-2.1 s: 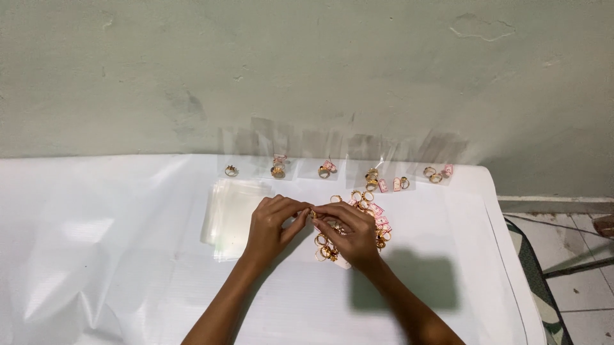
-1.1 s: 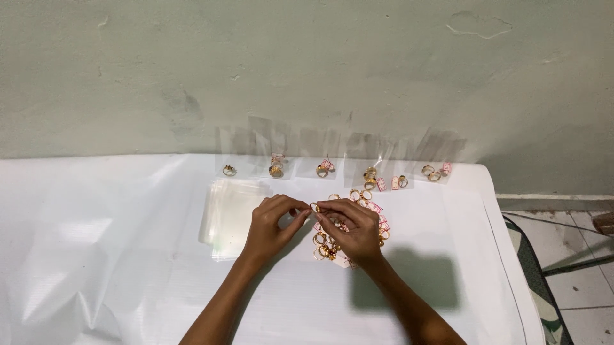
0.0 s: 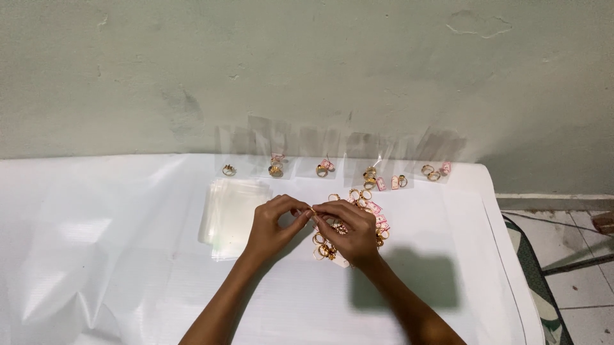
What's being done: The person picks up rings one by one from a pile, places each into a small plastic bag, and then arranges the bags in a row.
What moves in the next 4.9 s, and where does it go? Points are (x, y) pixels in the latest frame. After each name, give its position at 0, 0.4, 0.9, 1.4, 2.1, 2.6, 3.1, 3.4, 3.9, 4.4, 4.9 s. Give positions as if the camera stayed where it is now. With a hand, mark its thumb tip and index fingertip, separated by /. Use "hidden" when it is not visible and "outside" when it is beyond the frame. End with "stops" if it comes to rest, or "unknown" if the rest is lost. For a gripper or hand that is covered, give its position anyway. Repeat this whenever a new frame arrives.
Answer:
left hand: (309, 214)/(310, 210) (308, 211)/(308, 213) (308, 209)/(309, 213) (311, 211)/(310, 204) (310, 213)/(310, 209) (318, 224)/(316, 222) (312, 216)/(311, 215) (314, 217)/(311, 217) (319, 225)/(316, 212) (314, 220)/(313, 203) (313, 219)/(313, 207)
right hand: (317, 220)/(315, 208) (312, 223)/(308, 215) (313, 222)/(312, 211) (322, 213)/(325, 201) (321, 217)/(319, 207) (324, 217)/(316, 209) (323, 216)/(318, 202) (323, 216)/(316, 204) (321, 219)/(318, 211) (316, 224)/(320, 201) (316, 223)/(321, 199)

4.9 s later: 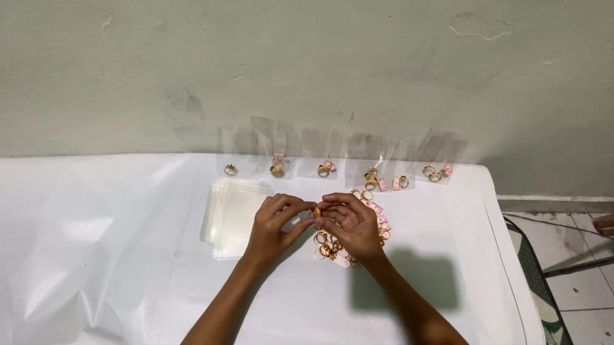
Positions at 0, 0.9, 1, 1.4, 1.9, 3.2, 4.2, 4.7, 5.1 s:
left hand: (315, 218)/(315, 206) (316, 218)/(314, 204) (316, 217)/(315, 203) (317, 217)/(315, 207) (315, 218)/(318, 207) (311, 212)/(312, 210) (252, 190)/(238, 177) (228, 195)/(227, 183) (233, 187)/(234, 184)
right hand: (318, 222)/(323, 199) (322, 212)/(319, 197) (322, 213)/(319, 198) (323, 214)/(321, 196) (321, 214)/(323, 196) (320, 222)/(318, 212) stops

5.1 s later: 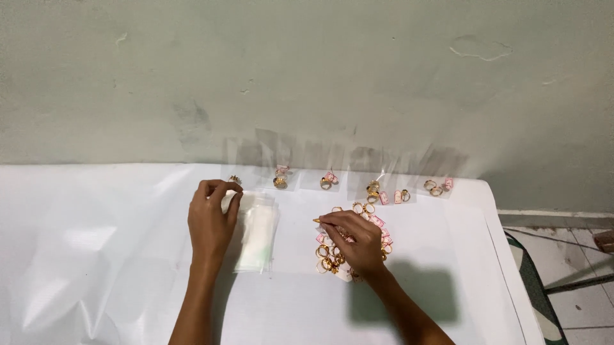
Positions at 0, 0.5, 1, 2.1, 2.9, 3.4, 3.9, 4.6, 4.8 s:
gold ring with pink tag: (317, 220) (317, 224) (327, 231) (326, 222) (321, 227) (321, 228) (314, 230) (304, 223) (302, 220)
small clear plastic bag: (252, 228) (257, 233) (282, 236) (300, 242) (300, 245) (300, 244) (300, 245) (296, 239) (295, 238)
left hand: (238, 196)/(239, 193) (257, 206)/(254, 193) (283, 227)/(291, 217) (307, 237)/(301, 223) (306, 234)/(299, 221) (306, 238)/(302, 223) (310, 238)/(302, 217) (311, 234)/(299, 210) (310, 233)/(299, 210)
right hand: (325, 225)/(321, 220) (324, 233)/(324, 221) (333, 240)/(335, 230) (332, 228)/(334, 219) (328, 234)/(327, 226) (328, 234)/(327, 226) (323, 237)/(322, 229) (324, 232)/(324, 222) (326, 231)/(326, 222)

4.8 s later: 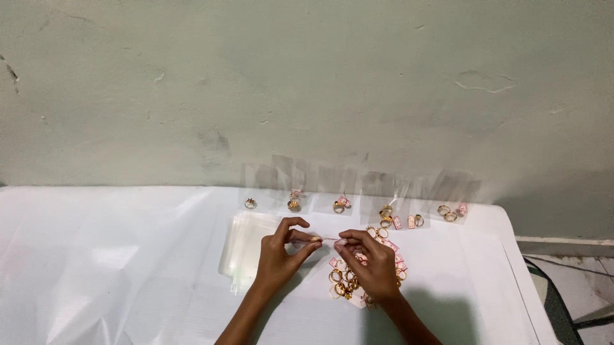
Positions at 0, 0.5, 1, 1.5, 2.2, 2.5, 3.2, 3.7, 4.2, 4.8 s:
gold ring with pink tag: (317, 239) (321, 244) (321, 245) (320, 245) (311, 252) (311, 252) (315, 252) (329, 239) (325, 240) (390, 209)
small clear plastic bag: (310, 256) (310, 261) (312, 262) (314, 262) (317, 261) (319, 258) (330, 245) (332, 241) (331, 241) (399, 203)
left hand: (325, 252)/(314, 228) (323, 254)/(315, 231) (325, 254)/(316, 230) (327, 256)/(317, 231) (333, 263)/(326, 236) (330, 262)/(323, 233) (326, 258)/(321, 249) (323, 254)/(321, 241) (322, 247)/(320, 238) (315, 238)/(312, 222)
right hand: (340, 249)/(340, 241) (345, 248)/(344, 239) (342, 249)/(345, 240) (341, 250)/(334, 248) (329, 258)/(317, 253) (338, 253)/(335, 253) (348, 245)/(352, 228) (352, 237)/(350, 232) (347, 242)/(346, 230) (417, 210)/(412, 205)

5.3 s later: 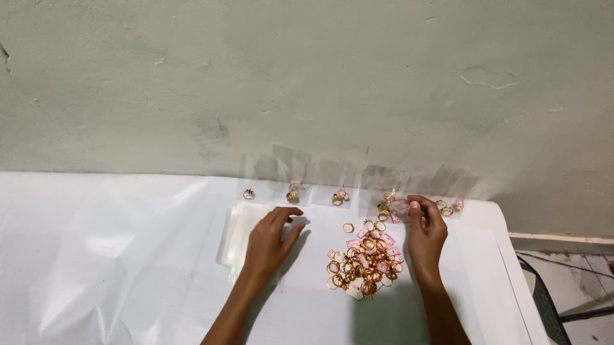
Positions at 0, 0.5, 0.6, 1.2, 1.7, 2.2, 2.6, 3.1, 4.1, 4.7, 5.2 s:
gold ring with pink tag: (389, 202) (342, 202) (341, 198) (328, 197) (335, 202) (348, 198) (374, 206) (389, 216) (441, 214) (444, 216) (447, 218)
small clear plastic bag: (397, 198) (353, 198) (351, 194) (338, 190) (345, 193) (358, 188) (386, 197) (401, 203) (448, 202) (451, 202) (454, 203)
left hand: (301, 226)/(299, 215) (244, 221)/(228, 207) (244, 222)/(224, 207) (245, 228)/(229, 212) (239, 233)/(234, 220) (239, 229)/(234, 214) (241, 227)/(235, 213) (241, 228)/(236, 214) (240, 228)/(236, 213) (248, 226)/(243, 211) (255, 224)/(250, 207)
right hand: (416, 206)/(411, 199) (371, 204)/(366, 199) (364, 197)/(358, 192) (347, 191)/(343, 181) (346, 199)/(345, 192) (369, 188)/(365, 187) (396, 193)/(390, 185) (412, 198)/(409, 191) (459, 200)/(457, 195) (403, 190)/(403, 181) (349, 230)/(347, 227)

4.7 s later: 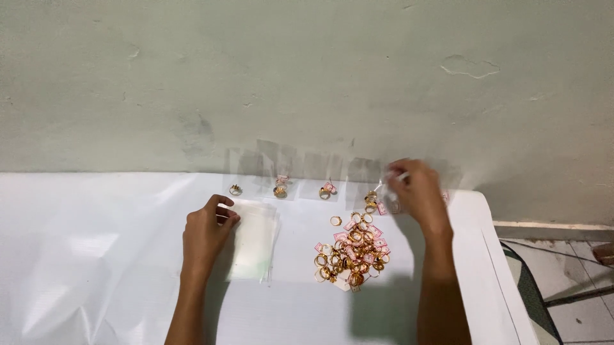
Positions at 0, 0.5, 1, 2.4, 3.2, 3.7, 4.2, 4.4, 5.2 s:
gold ring: (336, 220) (332, 217) (295, 205) (281, 204) (284, 208) stops
small clear plastic bag: (250, 239) (252, 238) (258, 240) (270, 238) (274, 239) (276, 239) (279, 239) stops
left hand: (236, 222)/(231, 207) (243, 219)/(238, 202) (286, 217)/(287, 202) (284, 213)/(281, 200) (282, 208)/(293, 200) (283, 206)/(295, 201) (284, 210)/(288, 210) (282, 212)/(286, 213) (270, 200)/(287, 212)
right hand: (389, 180)/(390, 171) (338, 222)/(337, 219) (299, 211)/(299, 211) (288, 211)/(288, 211) (284, 218)/(282, 201) (284, 219)/(283, 202) (288, 217)/(290, 201) (285, 217)/(287, 202) (290, 213)/(289, 202)

